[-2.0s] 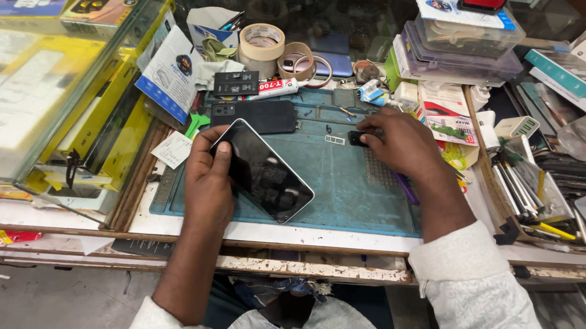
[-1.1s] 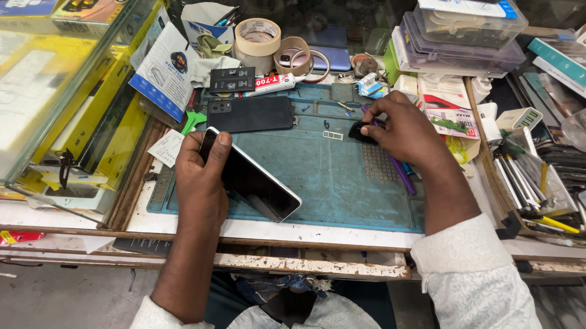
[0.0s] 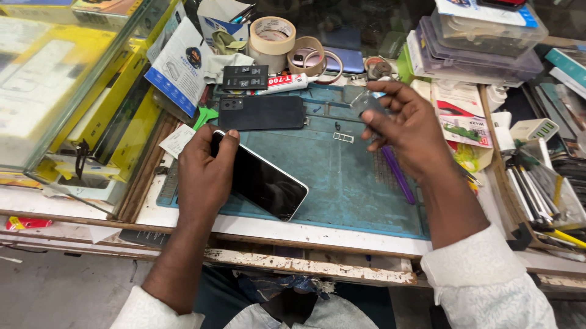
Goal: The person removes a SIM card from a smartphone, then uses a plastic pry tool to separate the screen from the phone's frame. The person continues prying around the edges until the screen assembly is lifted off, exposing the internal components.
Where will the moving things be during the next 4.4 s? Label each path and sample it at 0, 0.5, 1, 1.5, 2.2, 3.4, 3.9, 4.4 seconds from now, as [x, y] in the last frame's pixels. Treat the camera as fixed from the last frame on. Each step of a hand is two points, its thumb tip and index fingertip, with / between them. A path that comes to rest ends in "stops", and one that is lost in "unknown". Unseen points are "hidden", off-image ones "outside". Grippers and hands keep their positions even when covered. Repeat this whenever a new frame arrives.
white-edged smartphone with black screen: [261, 177] [273, 170] [271, 172] [269, 173] [269, 178] [263, 180] stops
flat black pry tool: [371, 110] [337, 148] [334, 158] [333, 161] [324, 162] [303, 170] [314, 168] [293, 166]
left hand: [233, 131]/[229, 148] [247, 141]/[236, 151] [267, 168]/[236, 154] [266, 170]/[243, 160] [270, 175]/[241, 165] stops
right hand: [366, 115]/[368, 89] [325, 156]/[326, 149] [320, 167]/[321, 156] [320, 171]/[321, 158] [317, 171]/[315, 159] [306, 177]/[299, 165] [314, 175]/[309, 163] [297, 177]/[290, 162]

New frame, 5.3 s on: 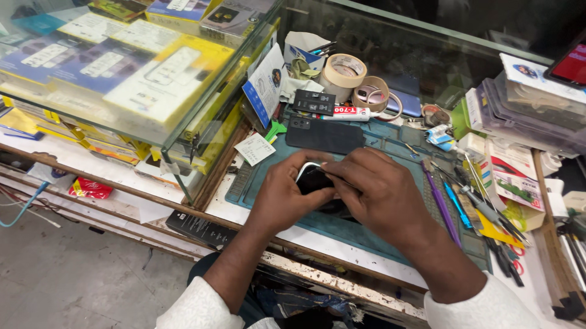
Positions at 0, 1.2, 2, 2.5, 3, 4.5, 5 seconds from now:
white-edged smartphone with black screen: [320, 185] [368, 195] [386, 202] [393, 197] [397, 199] [424, 201] [424, 204]
flat black pry tool: [330, 170] [385, 188] [406, 198] [426, 182] [439, 191] [476, 198] [466, 196]
left hand: [334, 191]/[325, 158] [379, 202]/[368, 171] [395, 208]/[386, 186] [406, 195]/[394, 175] [424, 193]/[402, 187] [411, 227]/[419, 170] [409, 229]/[416, 176]
right hand: [333, 184]/[328, 166] [389, 192]/[370, 166] [406, 197]/[391, 175] [411, 178]/[407, 160] [425, 187]/[417, 166] [450, 189]/[461, 176] [446, 189]/[450, 176]

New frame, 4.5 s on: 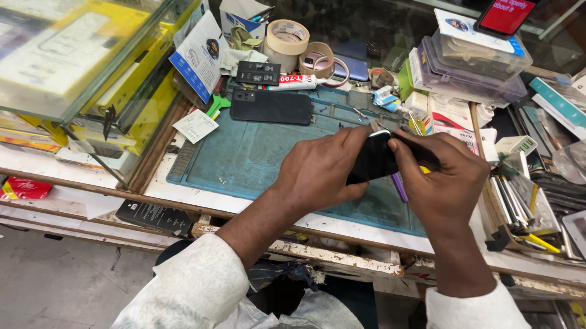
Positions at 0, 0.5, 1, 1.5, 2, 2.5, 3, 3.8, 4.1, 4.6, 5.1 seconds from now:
white-edged smartphone with black screen: [372, 160] [372, 162] [370, 169] [352, 177] [346, 177] [344, 177] [338, 178] [337, 176] [333, 176] [327, 177] [324, 179]
flat black pry tool: [417, 150] [407, 149] [406, 152] [394, 170] [368, 169] [370, 168] [354, 172] [360, 167] [356, 171] [337, 176] [340, 172]
left hand: [362, 187]/[364, 128] [361, 190]/[362, 135] [357, 199]/[358, 149] [339, 199]/[334, 164] [341, 200]/[335, 165] [341, 197]/[338, 167] [339, 196]/[337, 167] [338, 195]/[338, 167] [340, 195]/[338, 166] [339, 195]/[329, 170] [330, 197]/[316, 174]
right hand: [393, 143]/[401, 129] [389, 144]/[391, 130] [396, 158]/[393, 142] [392, 173]/[381, 157] [370, 171]/[355, 157] [366, 171]/[356, 157] [351, 173]/[339, 160] [348, 169]/[341, 157] [345, 172]/[339, 160] [339, 182]/[327, 164] [338, 178]/[326, 162]

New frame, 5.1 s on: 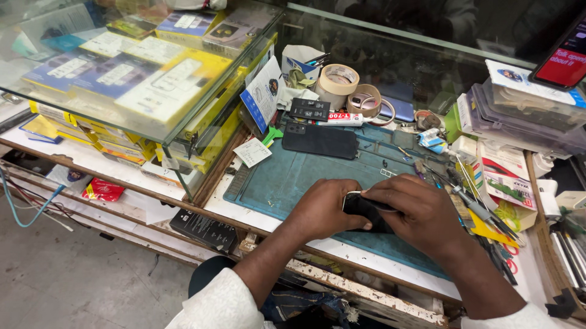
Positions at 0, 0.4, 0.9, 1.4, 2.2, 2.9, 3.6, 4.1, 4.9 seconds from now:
white-edged smartphone with black screen: [363, 210] [372, 192] [365, 194] [363, 190] [371, 196] [373, 197] [375, 201] [376, 204] [359, 205]
flat black pry tool: [380, 205] [398, 173] [378, 164] [380, 166] [380, 164] [372, 153] [360, 160] [361, 160] [330, 173]
left hand: [368, 228]/[356, 205] [368, 186]/[359, 171] [372, 194]/[354, 170] [371, 192]/[354, 168] [375, 197]/[351, 175] [376, 198]/[350, 173] [376, 202]/[351, 172] [374, 202]/[355, 162] [345, 182]/[339, 180]
right hand: [377, 210]/[368, 193] [380, 172]/[380, 158] [364, 165]/[362, 152] [361, 165]/[360, 153] [365, 166]/[356, 154] [360, 166]/[351, 158] [356, 169]/[342, 163] [353, 168]/[345, 161] [363, 221]/[364, 181]

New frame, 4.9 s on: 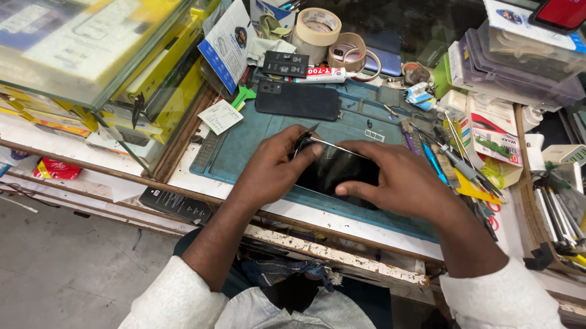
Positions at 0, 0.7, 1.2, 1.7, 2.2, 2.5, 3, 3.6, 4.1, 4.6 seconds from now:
flat black pry tool: [305, 138] [289, 144] [264, 135] [255, 135] [262, 143] stops
cream masking tape roll: [318, 27] [318, 27] [318, 27] [318, 27] [318, 27] [318, 19] [372, 89] [377, 96] [375, 97] [374, 100]
left hand: [320, 149]/[315, 146] [299, 141]/[285, 148] [276, 141]/[259, 139] [273, 144]/[248, 111] [270, 147]/[251, 118] [269, 145]/[250, 118] [321, 104]/[318, 86] [371, 113]/[379, 101] [364, 104]/[377, 99] [366, 105]/[377, 101]
right hand: [342, 191]/[342, 146] [343, 184]/[340, 166] [344, 183]/[342, 166] [343, 180]/[343, 157] [330, 56]/[334, 35] [325, 39]/[325, 22] [387, 101]/[390, 77] [394, 115]/[405, 68] [399, 105]/[400, 76] [397, 108]/[398, 83]

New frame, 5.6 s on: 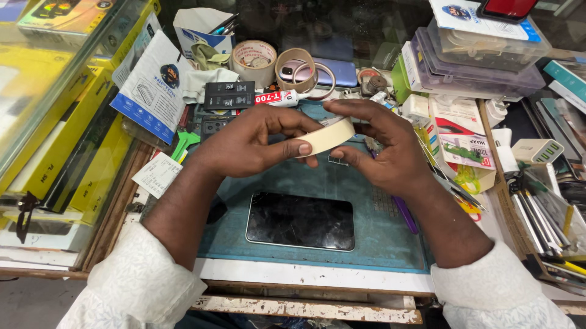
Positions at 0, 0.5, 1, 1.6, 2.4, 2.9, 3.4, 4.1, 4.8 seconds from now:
cream masking tape roll: [322, 137] [321, 114] [315, 109] [312, 111] [312, 111] [318, 116] [311, 123] [312, 126] [313, 131]
left hand: [310, 149]/[326, 136] [329, 151]/[334, 126] [332, 150]/[335, 121] [330, 149]/[335, 122] [331, 149]/[336, 123] [329, 147]/[324, 134] [320, 134]/[322, 129] [321, 136]/[313, 134] [319, 132]/[314, 132]
right hand: [334, 155]/[337, 106] [341, 139]/[360, 117] [344, 135]/[360, 126] [348, 134]/[355, 132] [348, 128]/[352, 119] [351, 139]/[355, 136] [342, 143]/[348, 138] [334, 147]/[341, 140] [332, 146]/[339, 140]

